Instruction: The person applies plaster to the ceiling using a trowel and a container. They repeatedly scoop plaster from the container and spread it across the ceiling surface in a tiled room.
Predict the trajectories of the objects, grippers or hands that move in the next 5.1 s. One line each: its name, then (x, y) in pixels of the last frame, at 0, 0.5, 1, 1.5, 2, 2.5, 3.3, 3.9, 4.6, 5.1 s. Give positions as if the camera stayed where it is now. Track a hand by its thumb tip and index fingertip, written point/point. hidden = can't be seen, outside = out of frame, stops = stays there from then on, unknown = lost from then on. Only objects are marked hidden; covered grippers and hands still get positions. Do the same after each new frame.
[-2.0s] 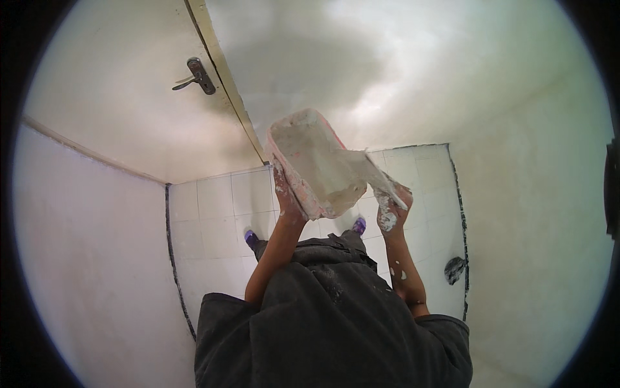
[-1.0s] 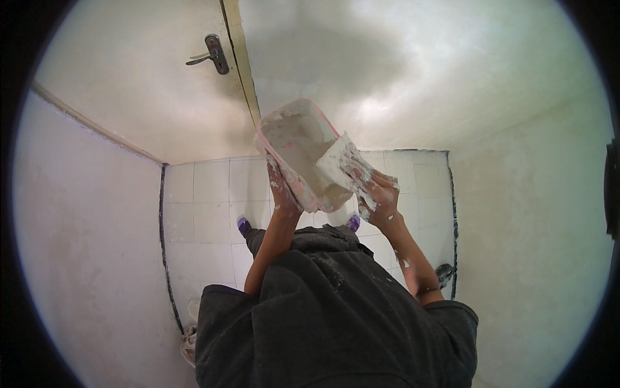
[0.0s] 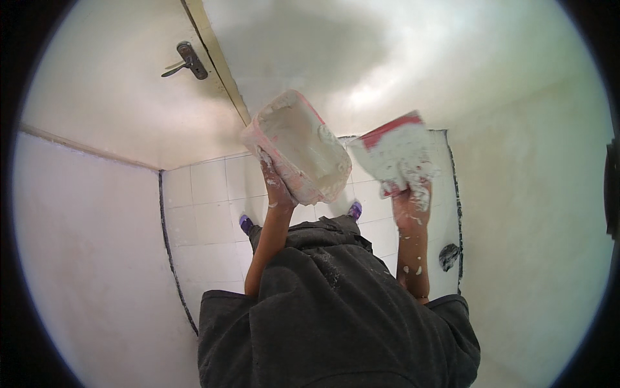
pink plastic plaster tub: (298, 147) (310, 149) (312, 162) (273, 208) (276, 216) (273, 219) (280, 224) (280, 229) (274, 228) (265, 217)
wide plaster scraper: (392, 152) (362, 147) (356, 138) (310, 157) (307, 140) (311, 128) (306, 128) (312, 149) (305, 133) (313, 92)
left hand: (261, 153)/(275, 136) (302, 161)/(293, 143) (305, 174)/(293, 157) (255, 203)/(262, 201) (261, 212)/(266, 214) (257, 215)/(264, 216) (264, 219)/(271, 223) (266, 227)/(270, 226) (260, 227)/(263, 225) (251, 216)/(254, 213)
right hand: (406, 172)/(409, 157) (360, 168)/(368, 156) (353, 157)/(355, 147) (314, 161)/(314, 157) (314, 139)/(312, 136) (316, 131)/(313, 128) (312, 131)/(309, 129) (316, 148)/(314, 146) (313, 131)/(309, 128) (320, 98)/(314, 94)

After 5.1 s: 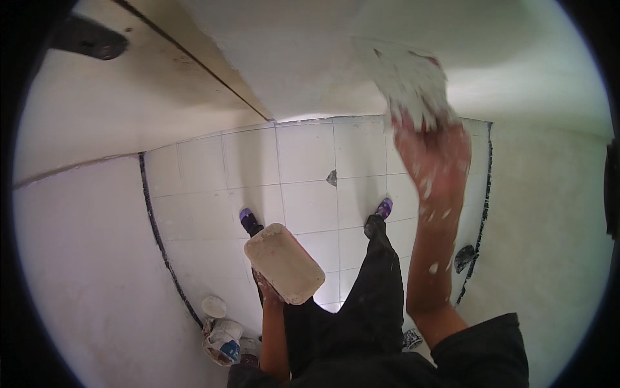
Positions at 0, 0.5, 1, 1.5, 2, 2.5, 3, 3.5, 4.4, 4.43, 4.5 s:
pink plastic plaster tub: (284, 264) (291, 248) (287, 265) (267, 303) (423, 335) (424, 358) (393, 381) outside outside outside outside
wide plaster scraper: (412, 82) (347, 122) (359, 108) hidden (499, 347) (489, 373) (538, 312) hidden hidden hidden hidden
left hand: (265, 266)/(267, 253) (281, 240)/(285, 233) (267, 269)/(271, 257) (239, 312)/(245, 284) (353, 375)/(388, 313) outside/(398, 330) outside/(323, 368) outside/(351, 380) outside/(350, 377) outside/(344, 376) outside/(336, 377)
right hand: (429, 105)/(412, 88) (362, 123)/(357, 118) (376, 109)/(367, 100) unknown

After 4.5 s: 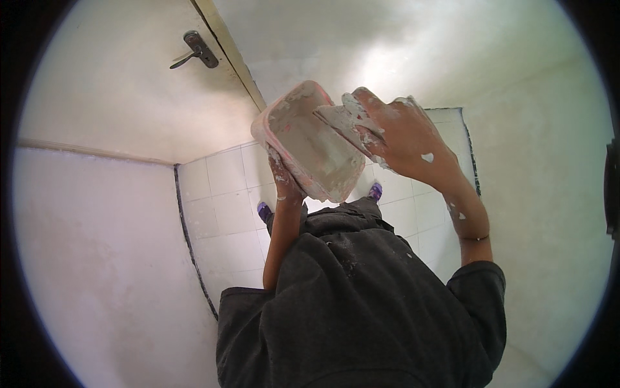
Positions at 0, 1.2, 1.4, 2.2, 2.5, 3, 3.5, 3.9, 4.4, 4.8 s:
pink plastic plaster tub: (306, 143) (307, 148) (310, 150) (305, 154) (287, 182) (279, 206) (289, 208) stops
wide plaster scraper: (345, 123) (327, 142) (324, 157) (351, 172) (351, 161) (305, 143) (300, 128) (299, 115) (309, 137) (300, 125)
left hand: (268, 148)/(283, 126) (276, 157)/(285, 137) (278, 153)/(288, 134) (286, 160)/(297, 152) (258, 182)/(269, 171) (263, 204)/(269, 202) (274, 204)/(280, 207) stops
right hand: (364, 133)/(358, 106) (336, 164)/(336, 138) (333, 175)/(331, 149) (371, 160)/(364, 148) (366, 169)/(362, 163) (304, 147)/(305, 144) (305, 127)/(304, 125) (307, 113)/(304, 112) (312, 137)/(312, 134) (307, 124)/(304, 122)

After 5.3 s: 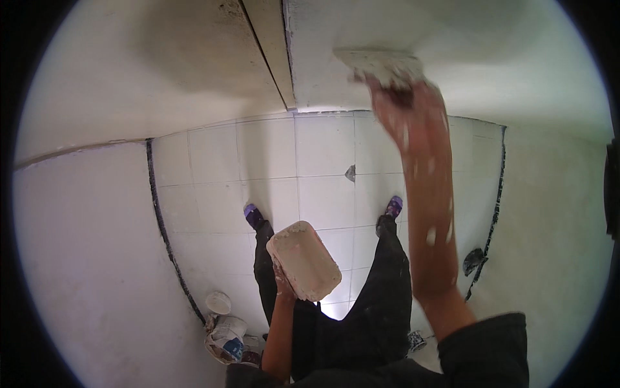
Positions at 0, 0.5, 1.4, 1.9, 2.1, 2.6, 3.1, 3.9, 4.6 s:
pink plastic plaster tub: (303, 261) (296, 240) (299, 247) (304, 238) (307, 250) (293, 244) (289, 272) hidden hidden
wide plaster scraper: (386, 67) (327, 111) (357, 129) (363, 104) (386, 97) (330, 107) (451, 95) hidden hidden
left hand: (275, 258)/(286, 246) (272, 238)/(278, 230) (273, 244)/(281, 235) (280, 239)/(286, 229) (283, 247)/(290, 239) (268, 241)/(275, 233) (258, 277)/(268, 258) unknown
right hand: (405, 75)/(394, 67) (336, 115)/(332, 110) (371, 134)/(366, 129) (373, 100)/(369, 95) (397, 100)/(390, 99) (334, 109)/(331, 105) (450, 125)/(443, 110) unknown

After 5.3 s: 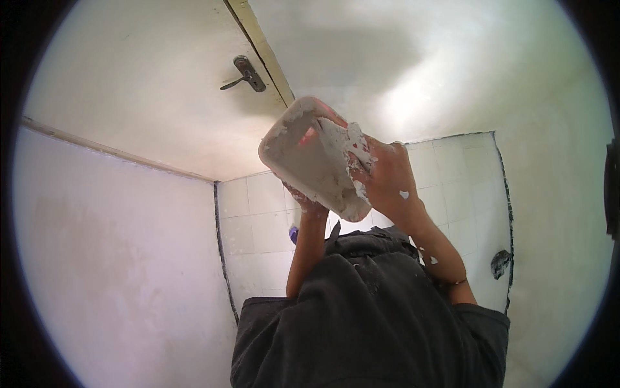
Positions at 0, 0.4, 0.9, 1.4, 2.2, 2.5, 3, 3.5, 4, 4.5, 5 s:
pink plastic plaster tub: (312, 155) (317, 163) (316, 162) (318, 145) (329, 223) (330, 222) (327, 223) (329, 232) (321, 231) (326, 226) (334, 238)
wide plaster scraper: (344, 153) (346, 155) (325, 177) (350, 181) (364, 159) (355, 146) (361, 163) (354, 149) (346, 106) (369, 164) (366, 140)
left hand: (282, 172)/(297, 144) (276, 175)/(295, 145) (268, 173)/(293, 145) (292, 166)/(309, 151) (323, 216)/(334, 215) (329, 215)/(339, 217) (321, 217)/(332, 215) (315, 226)/(325, 224) (303, 230)/(313, 225) (315, 220)/(325, 216) (316, 232)/(326, 229)
right hand: (351, 176)/(352, 148) (355, 173)/(355, 148) (339, 193)/(334, 172) (374, 173)/(369, 156) (369, 160)/(367, 158) (360, 141)/(359, 140) (366, 163)/(365, 161) (360, 150)/(359, 148) (354, 105)/(352, 103) (369, 166)/(371, 162) (372, 140)/(370, 137)

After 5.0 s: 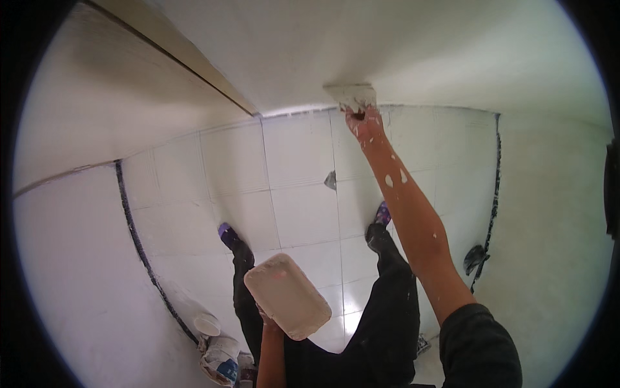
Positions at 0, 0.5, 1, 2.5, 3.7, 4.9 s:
pink plastic plaster tub: (288, 296) (257, 318) (265, 285) (264, 288) (233, 359) (222, 373)
wide plaster scraper: (353, 97) hidden (316, 127) (309, 100) outside (85, 161)
left hand: (255, 289)/(272, 275) (223, 316)/(242, 297) (243, 274)/(257, 261) (250, 281)/(268, 267) (203, 365)/(214, 338) (195, 376)/(208, 350)

